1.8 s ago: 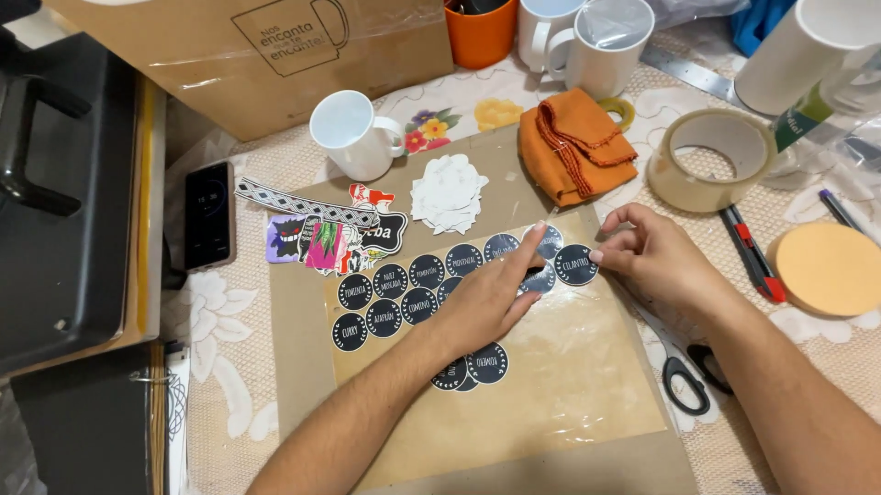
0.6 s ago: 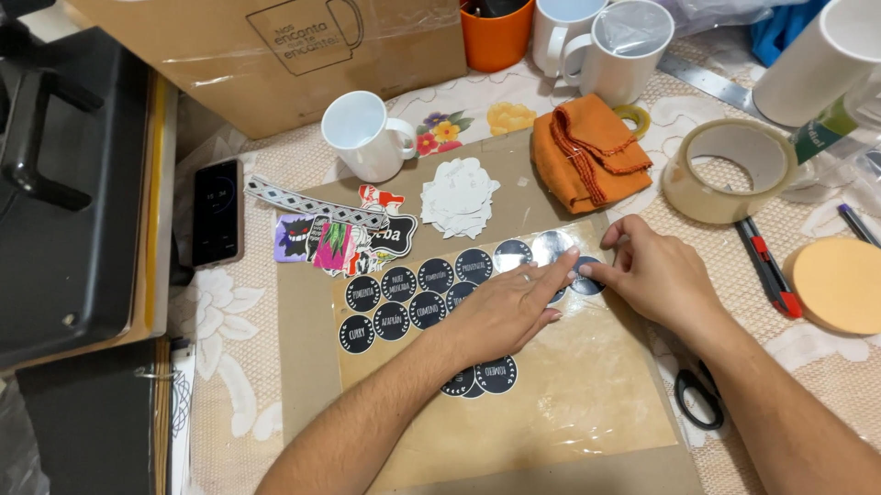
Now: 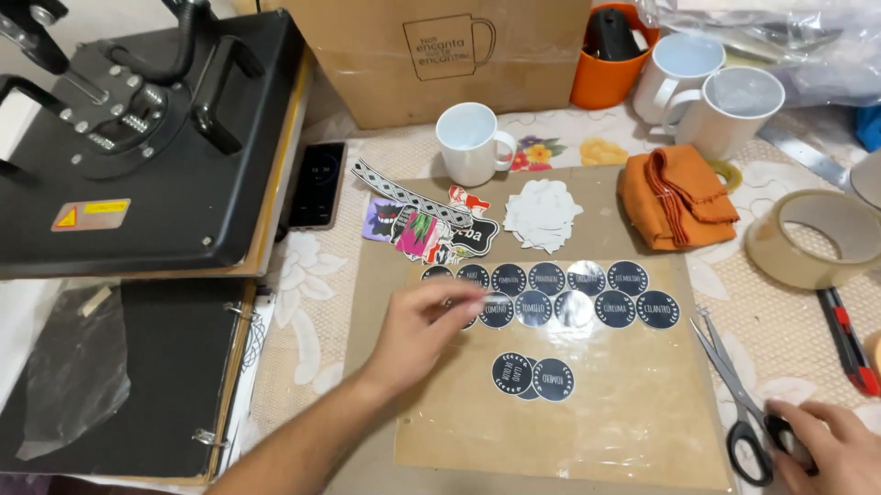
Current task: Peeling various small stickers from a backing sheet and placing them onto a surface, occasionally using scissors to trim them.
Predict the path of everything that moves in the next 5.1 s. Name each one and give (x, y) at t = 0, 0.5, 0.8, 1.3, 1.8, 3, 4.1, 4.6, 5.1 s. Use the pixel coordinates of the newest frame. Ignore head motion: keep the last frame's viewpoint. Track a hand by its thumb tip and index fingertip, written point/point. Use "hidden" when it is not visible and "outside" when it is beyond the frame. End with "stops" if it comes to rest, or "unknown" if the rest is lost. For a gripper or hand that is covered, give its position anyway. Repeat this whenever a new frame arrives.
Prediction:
black-handled scissors: (743, 401) (773, 408) (715, 447) (565, 428) (573, 410) (786, 418) stops
round black Romero sticker: (553, 380) (553, 380) (553, 380) (553, 380) (553, 380) (553, 375) (549, 464) (556, 461) (508, 395)
small piece of clear tape: (490, 298) (506, 327) (517, 345) (537, 379) hidden hidden hidden hidden hidden
left hand: (480, 308)/(487, 295) (433, 355)/(439, 333) (472, 355)/(480, 338) (525, 372)/(538, 363) (512, 393)/(482, 333) (441, 380)/(402, 324) outside outside (477, 404)/(422, 305)
right hand: (778, 450)/(774, 400) (782, 450)/(800, 396) (669, 454)/(699, 389) (534, 454)/(552, 443) (570, 413)/(573, 411) (556, 395)/(543, 352) outside/(584, 482) outside/(589, 482) (526, 423)/(540, 409)

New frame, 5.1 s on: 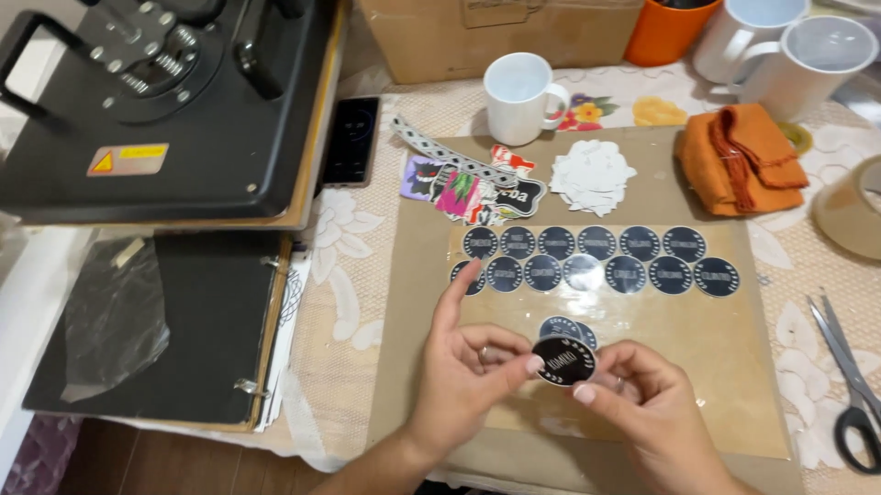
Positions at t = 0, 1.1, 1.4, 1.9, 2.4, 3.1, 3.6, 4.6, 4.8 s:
black-handled scissors: (854, 385) hidden hidden hidden (842, 391) (685, 378) (644, 375) (646, 388) (608, 427)
round black Romero sticker: (563, 360) (471, 309) stops
small piece of clear tape: hidden hidden hidden hidden hidden (609, 369) (596, 373) (560, 364) (576, 361)
left hand: (540, 366)/(476, 266) (464, 355)/(428, 265) (468, 360)/(447, 288) (464, 358)/(455, 291) (469, 331)/(467, 305) (596, 399)/(607, 367) (574, 397)/(591, 373) (552, 367)/(559, 360) (561, 362)/(572, 355)
right hand: (577, 390)/(591, 377) (490, 307)/(501, 283) (486, 304)/(496, 288) unknown

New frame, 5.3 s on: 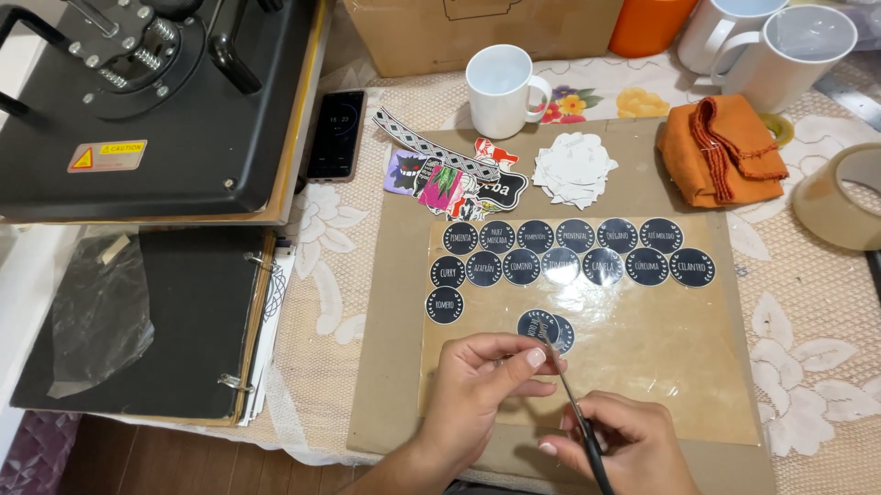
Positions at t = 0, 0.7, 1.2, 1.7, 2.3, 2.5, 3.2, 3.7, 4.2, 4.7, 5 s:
black-handled scissors: (581, 419) (602, 369) (782, 304) (807, 338) stops
round black Clavo de Olor sticker: (538, 327) (538, 327) (538, 327) (539, 332) (526, 365) (526, 380) (526, 375) (531, 371) (482, 297) stops
left hand: (542, 355)/(550, 353) (537, 336)/(519, 297) (431, 249)/(405, 205) (454, 280)/(422, 223) (476, 472)/(499, 379) (475, 469)/(501, 377) (492, 455)/(510, 410) (504, 373)/(474, 355) (444, 329)/(384, 252) (460, 334)/(438, 271) (475, 345)/(460, 282)
right hand: (538, 446)/(566, 441) (612, 386)/(614, 361) (763, 369)/(746, 335) (546, 353)/(546, 313) (550, 390)/(544, 370) (551, 393)/(545, 377) (554, 395)/(545, 376) (558, 375)/(556, 367) (500, 290)/(497, 251) (494, 289)/(507, 262) (496, 290)/(506, 265)

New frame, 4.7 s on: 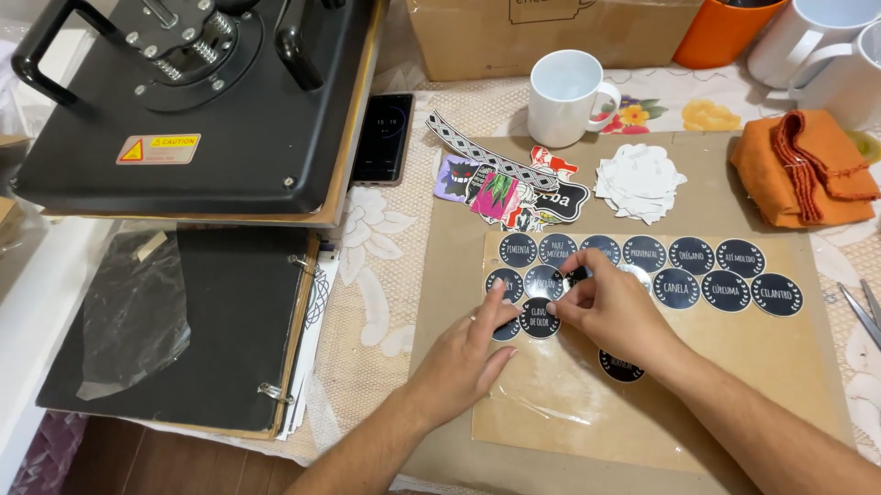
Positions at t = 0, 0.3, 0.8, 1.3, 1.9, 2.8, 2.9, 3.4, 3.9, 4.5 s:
round black Polvo de Hornear sticker: (622, 363) (622, 363) (623, 356) (624, 360) (685, 444) (688, 436) (689, 437) (592, 319) (583, 315) (582, 313)
left hand: (514, 353)/(499, 285) (529, 366)/(522, 299) (538, 382)/(536, 295) (544, 382)/(535, 280) (648, 427)/(667, 443) (673, 438)/(688, 432) (668, 434)/(684, 428) (560, 374)/(544, 313) (557, 373)/(557, 321) (575, 392)/(575, 321)
right hand: (551, 307)/(564, 279) (553, 308)/(563, 281) (622, 392)/(625, 339) (628, 376)/(629, 344) (717, 473)/(707, 460) (723, 471)/(707, 463) (720, 469)/(707, 459) (610, 309)/(616, 279) (596, 306)/(606, 277) (595, 306)/(602, 277)

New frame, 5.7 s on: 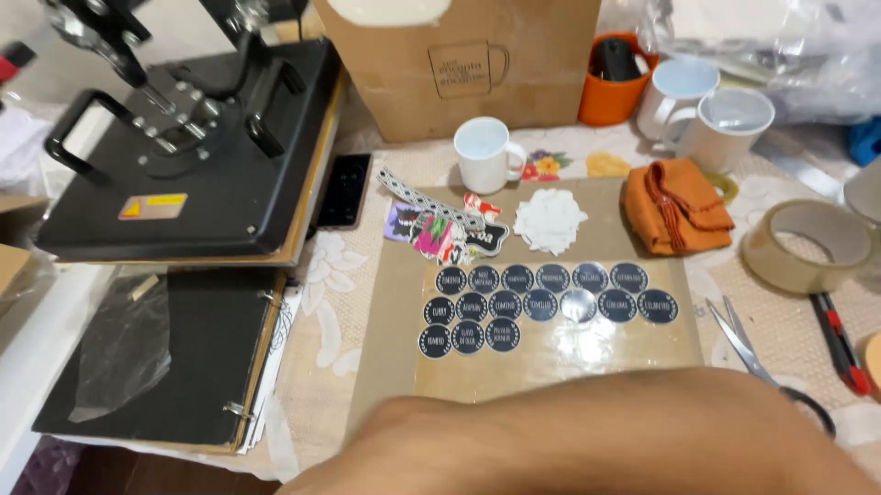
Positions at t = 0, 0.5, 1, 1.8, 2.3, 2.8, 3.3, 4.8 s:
bunch of pink and red stickers: (429, 234) (429, 234) (429, 234) (453, 250) (428, 237) (402, 240) (418, 272) (411, 274)
black bottle-shaped sticker: hidden hidden hidden hidden hidden hidden (452, 257) (527, 392)
left hand: (523, 302)/(551, 299) (529, 342)/(550, 338) (538, 388)/(555, 395) (450, 305)/(441, 266) (445, 301)/(436, 264) (402, 261)/(375, 237) (416, 275)/(415, 259) (396, 275)/(381, 247)

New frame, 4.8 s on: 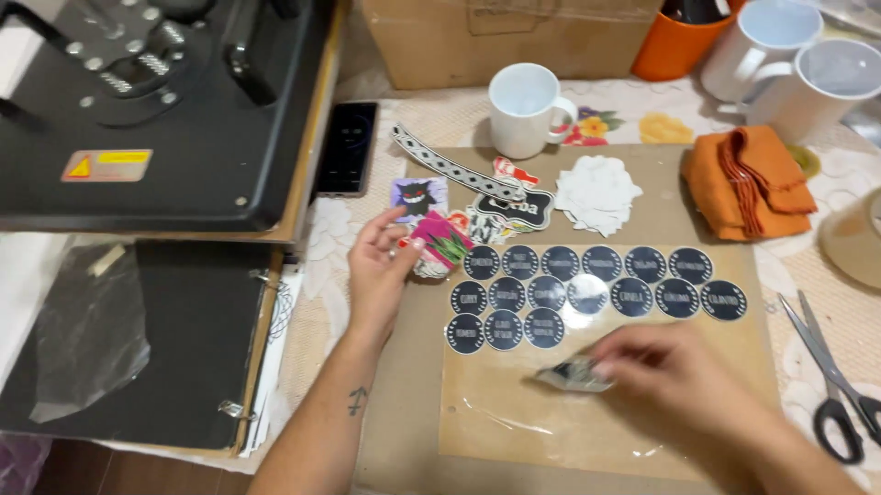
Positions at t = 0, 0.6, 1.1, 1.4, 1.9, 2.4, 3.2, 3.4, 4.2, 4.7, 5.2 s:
bunch of pink and red stickers: (439, 241) (450, 240) (489, 224) (499, 218) (421, 301) stops
black bottle-shaped sticker: (575, 375) (422, 334) (422, 334) (422, 334) (422, 334) (422, 334) (422, 334) (422, 334) (422, 334) (422, 334) hidden
white sticker with black line drawing: (431, 268) (433, 269) (450, 244) (434, 238) (413, 223) (413, 222) (424, 233) (433, 246) (442, 251) stops
plain white die-cut sticker: hidden hidden hidden hidden (439, 218) (542, 300) (660, 315) (645, 329) (601, 359) (597, 359) (475, 342)
left hand: (423, 242)/(404, 209) (430, 235)/(421, 218) (447, 246)/(437, 230) (425, 240)/(418, 225) (400, 227)/(392, 218) (399, 230)/(390, 218) (417, 237)/(411, 225) (426, 246)/(424, 233) (585, 363)/(586, 348) (574, 367)/(577, 375) (454, 351)/(452, 345)
right hand: (599, 360)/(590, 366) (453, 250)/(468, 222) (486, 213)/(488, 212) (491, 211)/(499, 210) (440, 237)/(446, 215) (576, 297)/(570, 318) (688, 331)/(676, 325) (705, 343)/(677, 345) (628, 360)/(614, 368) (629, 349)/(618, 375) (636, 334)/(642, 327)

